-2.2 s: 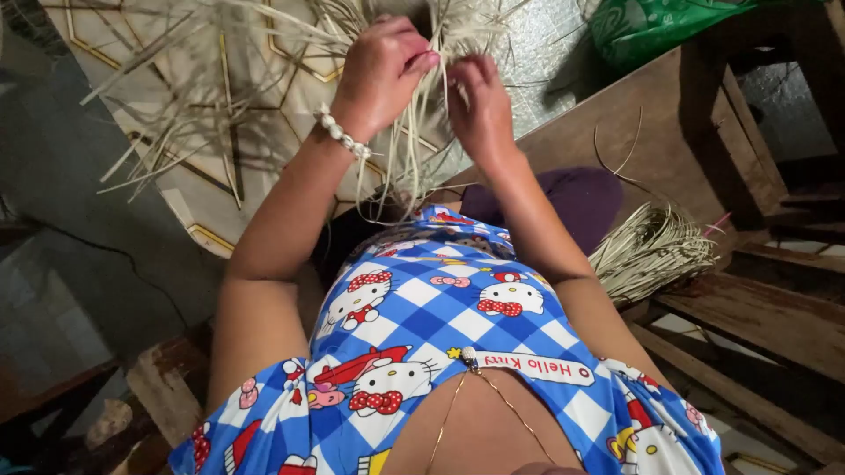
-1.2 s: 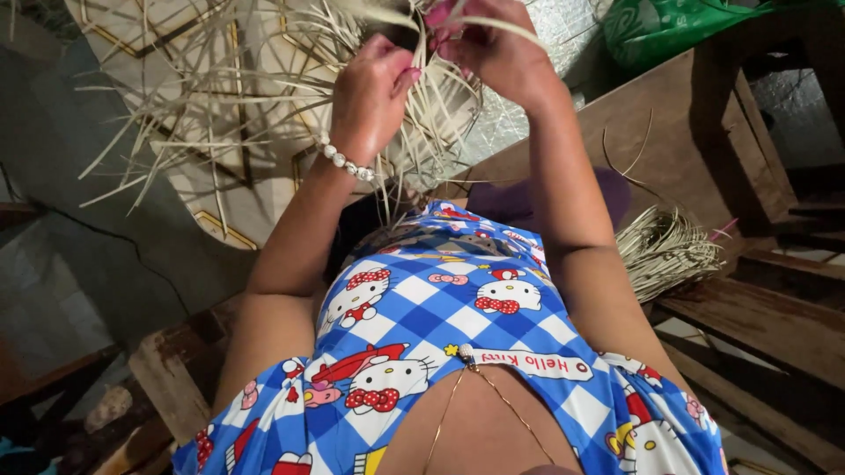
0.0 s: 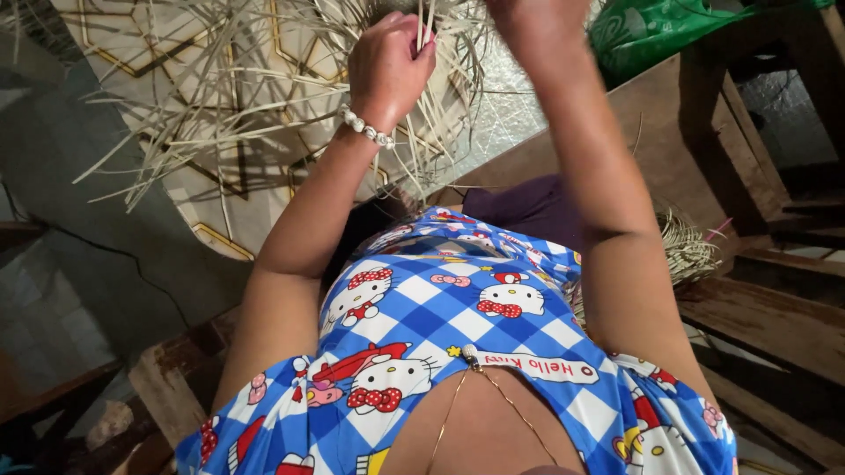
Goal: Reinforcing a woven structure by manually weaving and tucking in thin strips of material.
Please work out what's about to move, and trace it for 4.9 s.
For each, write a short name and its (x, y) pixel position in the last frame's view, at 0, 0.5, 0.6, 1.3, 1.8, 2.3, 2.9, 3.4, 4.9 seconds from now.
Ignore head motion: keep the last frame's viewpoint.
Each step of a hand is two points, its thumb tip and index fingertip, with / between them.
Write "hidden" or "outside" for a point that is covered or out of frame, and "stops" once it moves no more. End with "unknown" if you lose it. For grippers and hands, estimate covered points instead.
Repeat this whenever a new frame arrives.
partly woven straw basket with loose strips: (417, 29) (412, 24) (409, 25) (388, 33) (389, 33) (390, 38) (393, 45) (394, 33) (383, 50)
left hand: (430, 45)/(423, 52) (425, 37)/(412, 49) (419, 48)/(413, 54) (394, 48)/(368, 46) (388, 57)/(384, 63) (393, 66)/(388, 61) (294, 40)/(282, 47) (379, 39)/(389, 43) (323, 67)/(335, 101)

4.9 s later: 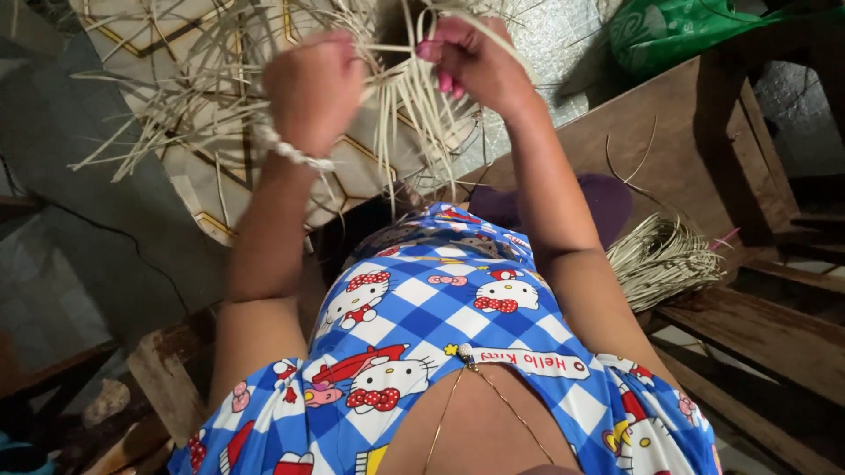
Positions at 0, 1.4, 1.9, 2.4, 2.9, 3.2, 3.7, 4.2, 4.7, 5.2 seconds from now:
partly woven straw basket with loose strips: (404, 42) (434, 58) (434, 57) (435, 55) (427, 50) (425, 52) (427, 54) (424, 42) stops
left hand: (340, 56)/(350, 93) (432, 80)/(429, 76) (441, 90)/(439, 94) (437, 81)/(438, 84) (437, 77)/(435, 79) (430, 84)/(430, 84) (435, 78)/(430, 77) (414, 48)/(409, 46) (413, 64)/(412, 57) (433, 69)/(433, 61)
right hand: (422, 46)/(417, 57) (465, 80)/(466, 74) (466, 79)/(462, 92) (451, 88)/(450, 92) (446, 86)/(449, 97) (445, 82)/(449, 93) (459, 86)/(456, 74) (646, 37)/(525, 8) (459, 57)/(449, 70) (450, 60)/(449, 81)

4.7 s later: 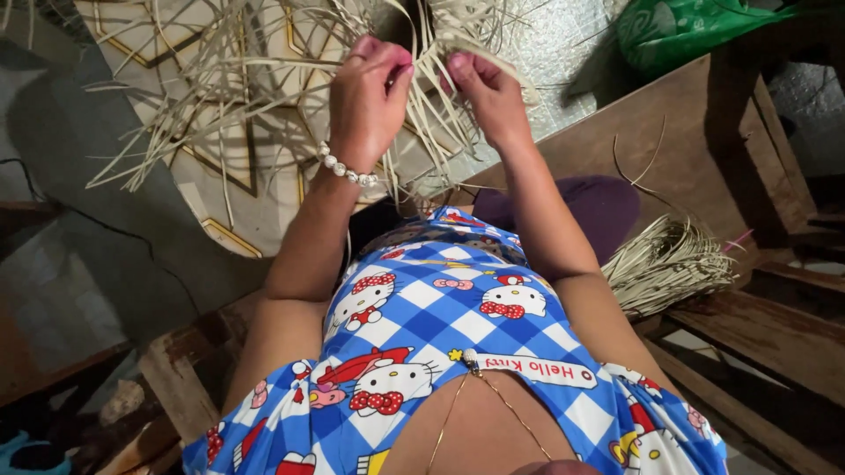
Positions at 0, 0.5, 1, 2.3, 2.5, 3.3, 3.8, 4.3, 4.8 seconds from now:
partly woven straw basket with loose strips: (415, 47) (420, 45) (427, 45) (443, 39) (451, 41) (448, 38) (436, 20) (440, 39) (452, 48)
left hand: (408, 69)/(408, 62) (429, 74)/(428, 66) (432, 69)/(433, 72) (443, 72)/(450, 66) (453, 61)/(456, 63) (452, 62)/(452, 63) (440, 47)/(443, 37) (456, 61)/(450, 69) (456, 70)/(459, 68)
right hand: (454, 62)/(446, 74) (445, 64)/(445, 86) (450, 66)/(445, 86) (460, 83)/(457, 57) (509, 32)/(500, 8) (486, 10)/outside (456, 44)/(455, 28) (471, 49)/(469, 45) (460, 106)/(462, 100)

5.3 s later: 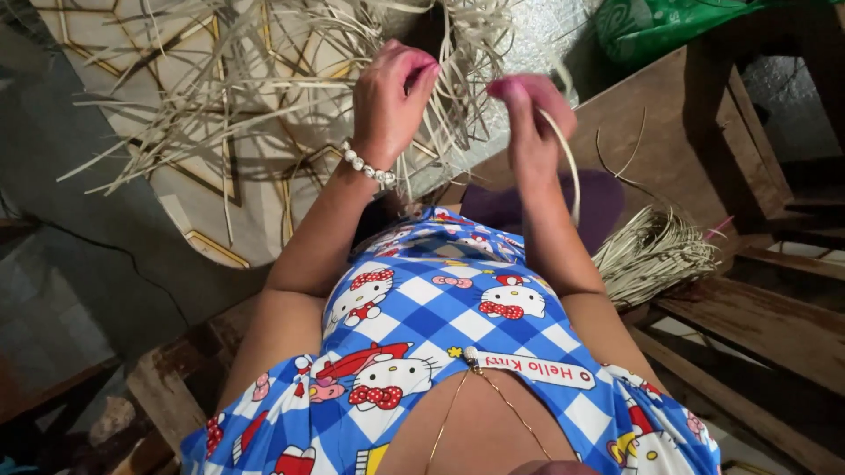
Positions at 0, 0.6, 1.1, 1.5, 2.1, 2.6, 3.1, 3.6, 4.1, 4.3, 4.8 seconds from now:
partly woven straw basket with loose strips: (428, 50) (428, 50) (419, 44) (416, 55) (416, 82) (423, 90) (435, 74) (436, 60) (424, 43) (429, 46) (439, 39)
left hand: (437, 67)/(432, 67) (424, 67)/(425, 68) (418, 63)/(419, 67) (416, 78)/(425, 70) (414, 88)/(420, 79) (428, 90)/(436, 83) (432, 87)/(441, 81) (439, 68)/(442, 66) (428, 60)/(426, 52) (439, 69)/(444, 59) (447, 74)/(448, 62)
right hand: (505, 91)/(487, 92) (439, 84)/(447, 96) (422, 81)/(442, 99) (419, 89)/(430, 99) (479, 107)/(473, 102) (456, 120)/(449, 104) (452, 96)/(449, 100) (474, 103)/(475, 91) (447, 84)/(448, 63) (455, 72)/(455, 55) (455, 66)/(463, 49)

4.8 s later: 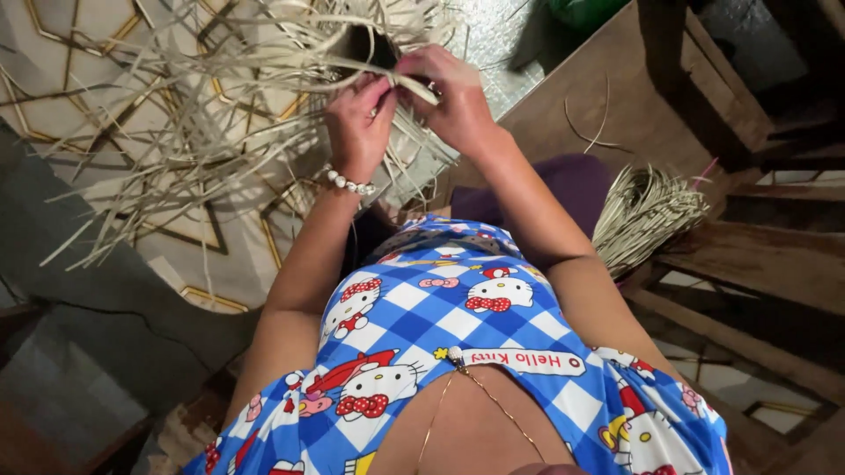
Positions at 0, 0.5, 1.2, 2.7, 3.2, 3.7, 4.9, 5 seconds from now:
partly woven straw basket with loose strips: (375, 63) (375, 51) (370, 65) (337, 80) (330, 81) (341, 84) (344, 90) (339, 91)
left hand: (393, 92)/(391, 82) (386, 87)/(388, 74) (379, 84)/(377, 76) (356, 95)/(351, 92) (352, 89)/(342, 83) (361, 97)/(353, 89) (374, 109)/(359, 86) (370, 106)/(355, 91)
right hand: (395, 87)/(399, 70) (386, 69)/(392, 65) (400, 106)/(394, 107) (347, 74)/(340, 81) (352, 73)/(361, 70) (381, 78)/(378, 89) (367, 93)/(364, 100) (368, 87)/(361, 90)

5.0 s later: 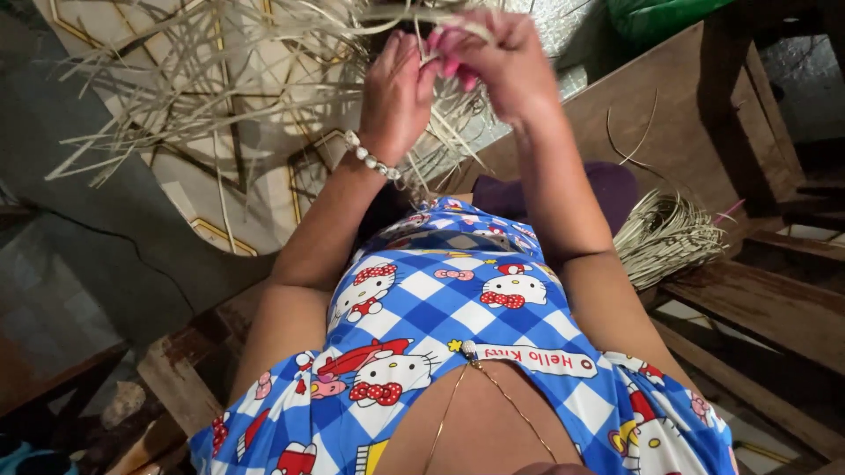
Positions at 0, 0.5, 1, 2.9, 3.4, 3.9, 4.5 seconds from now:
partly woven straw basket with loose strips: (409, 40) (414, 37) (420, 43) (437, 35) (445, 34) (427, 38) (428, 33)
left hand: (431, 66)/(421, 45) (430, 51)/(426, 38) (437, 65)/(430, 48) (446, 38)/(440, 38) (441, 8)/(430, 21) unknown

